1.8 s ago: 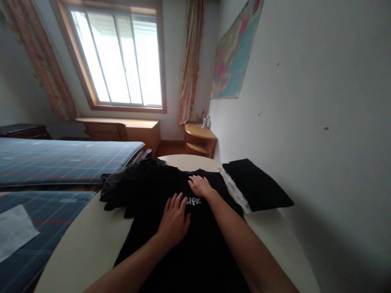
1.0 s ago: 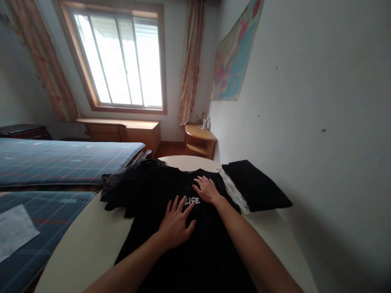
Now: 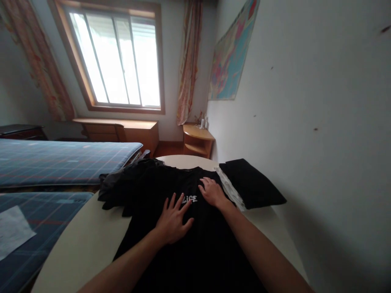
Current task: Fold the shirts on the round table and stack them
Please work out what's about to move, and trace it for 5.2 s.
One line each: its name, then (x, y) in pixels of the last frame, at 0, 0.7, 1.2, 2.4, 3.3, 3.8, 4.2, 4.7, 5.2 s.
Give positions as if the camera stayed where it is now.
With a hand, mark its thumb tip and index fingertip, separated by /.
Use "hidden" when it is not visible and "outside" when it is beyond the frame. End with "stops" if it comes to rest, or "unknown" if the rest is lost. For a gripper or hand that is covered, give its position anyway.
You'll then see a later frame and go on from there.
black T-shirt with yellow and white print: (185, 222) (190, 229) (191, 228) (183, 228) (181, 224) (182, 220) (181, 220) (179, 221) (178, 220)
left hand: (193, 219)/(192, 201) (187, 215)/(186, 199) (207, 208)/(209, 194) (203, 200)/(206, 194) (202, 203)/(203, 194) (201, 203)/(203, 194) (203, 203)/(201, 192) (197, 202)/(199, 199) (193, 198)/(196, 197)
right hand: (199, 185)/(200, 180) (231, 207)/(231, 208) (233, 204)/(229, 198) (218, 231)/(218, 225) (207, 178)/(204, 178) (202, 170)/(201, 169) (197, 170)/(196, 169) (196, 171)/(198, 173) (196, 177)/(194, 176)

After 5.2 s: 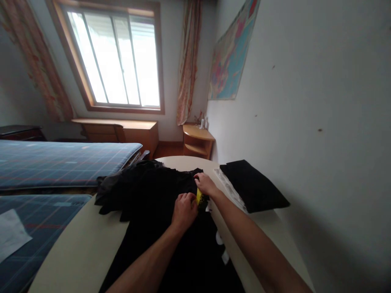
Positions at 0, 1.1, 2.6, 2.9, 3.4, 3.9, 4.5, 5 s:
black T-shirt with yellow and white print: (177, 225) (178, 250) (175, 252) (175, 248) (175, 251) (175, 248) (177, 241) (171, 238)
left hand: (193, 202)/(197, 200) (192, 221)/(195, 203) (188, 211)/(193, 207) (190, 210)/(194, 209) (191, 208)/(194, 207) (191, 214)/(194, 206) (178, 214)/(180, 202) (139, 192)/(135, 181)
right hand: (196, 179)/(194, 178) (231, 278)/(237, 262) (200, 252)/(201, 248) (194, 249)/(198, 247) (193, 253)/(190, 253) (206, 244)/(200, 232) (189, 198)/(192, 187) (186, 200)/(192, 189)

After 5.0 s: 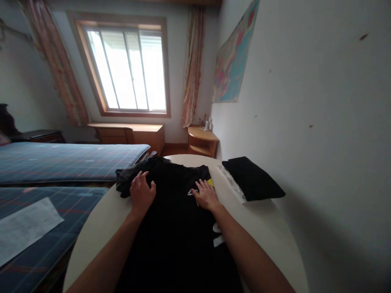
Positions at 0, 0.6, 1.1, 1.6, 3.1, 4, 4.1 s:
black T-shirt with yellow and white print: (178, 221) (183, 222) (183, 220) (198, 222) (197, 221) (197, 217) (197, 216)
left hand: (152, 180)/(149, 172) (214, 233)/(221, 227) (234, 266)/(233, 265) (260, 272)/(262, 272) (157, 180)/(157, 172) (159, 182)/(152, 176) (159, 182)/(154, 178)
right hand: (192, 189)/(197, 182) (214, 183)/(211, 180) (212, 188)/(207, 184) (226, 191)/(219, 186) (167, 221)/(162, 212) (180, 177)/(178, 173) (179, 175)/(177, 171)

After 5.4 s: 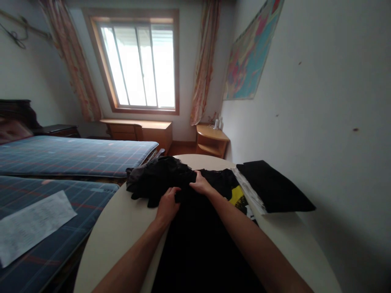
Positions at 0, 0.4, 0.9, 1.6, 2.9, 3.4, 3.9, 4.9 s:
black T-shirt with yellow and white print: (209, 223) (209, 223) (209, 223) (209, 221) (211, 223) (214, 222) (221, 224) (221, 229)
left hand: (175, 201)/(181, 190) (175, 200)/(179, 195) (182, 195)/(182, 200) (178, 197)/(181, 196) (184, 199)/(184, 198) (191, 202)/(192, 198) (206, 227)/(211, 217) (214, 239)/(213, 217)
right hand: (190, 183)/(194, 171) (201, 184)/(202, 173) (194, 177)/(198, 172) (192, 173)/(190, 168) (186, 182)/(191, 173) (191, 175)/(187, 168) (205, 182)/(203, 174) (206, 199)/(210, 188)

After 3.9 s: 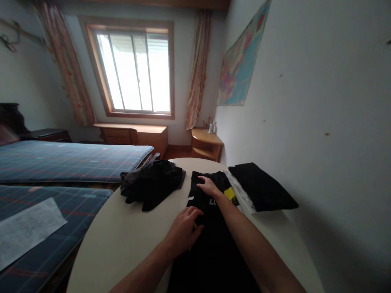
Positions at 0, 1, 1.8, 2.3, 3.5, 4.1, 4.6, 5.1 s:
black T-shirt with yellow and white print: (214, 225) (214, 229) (210, 225) (213, 231) (215, 243) stops
left hand: (199, 227)/(204, 217) (206, 239)/(206, 218) (194, 242)/(189, 236) (189, 241)/(195, 244) (191, 243)/(200, 246) (199, 235)/(207, 238) (205, 236)/(213, 229) (207, 245)/(214, 243)
right hand: (198, 185)/(197, 176) (200, 200)/(204, 190) (200, 192)/(202, 189) (203, 251)/(204, 247) outside outside outside (211, 213)/(211, 218)

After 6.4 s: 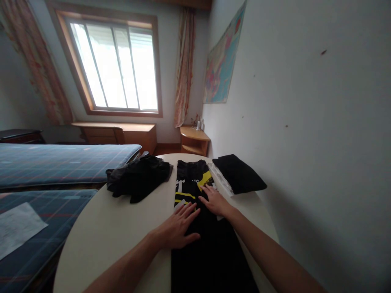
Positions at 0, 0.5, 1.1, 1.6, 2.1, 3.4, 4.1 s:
black T-shirt with yellow and white print: (199, 216) (196, 212) (194, 205) stops
left hand: (199, 239)/(202, 210) (192, 226)/(196, 200) (206, 253)/(214, 241) (204, 260)/(217, 259) (212, 272)/(220, 272) (201, 277)/(205, 280) (183, 241)/(187, 235)
right hand: (200, 197)/(200, 186) (191, 190)/(196, 182) (199, 196)/(197, 193) (203, 202)/(201, 199) (204, 204)/(201, 200) (197, 205)/(194, 206) (197, 211)/(193, 210)

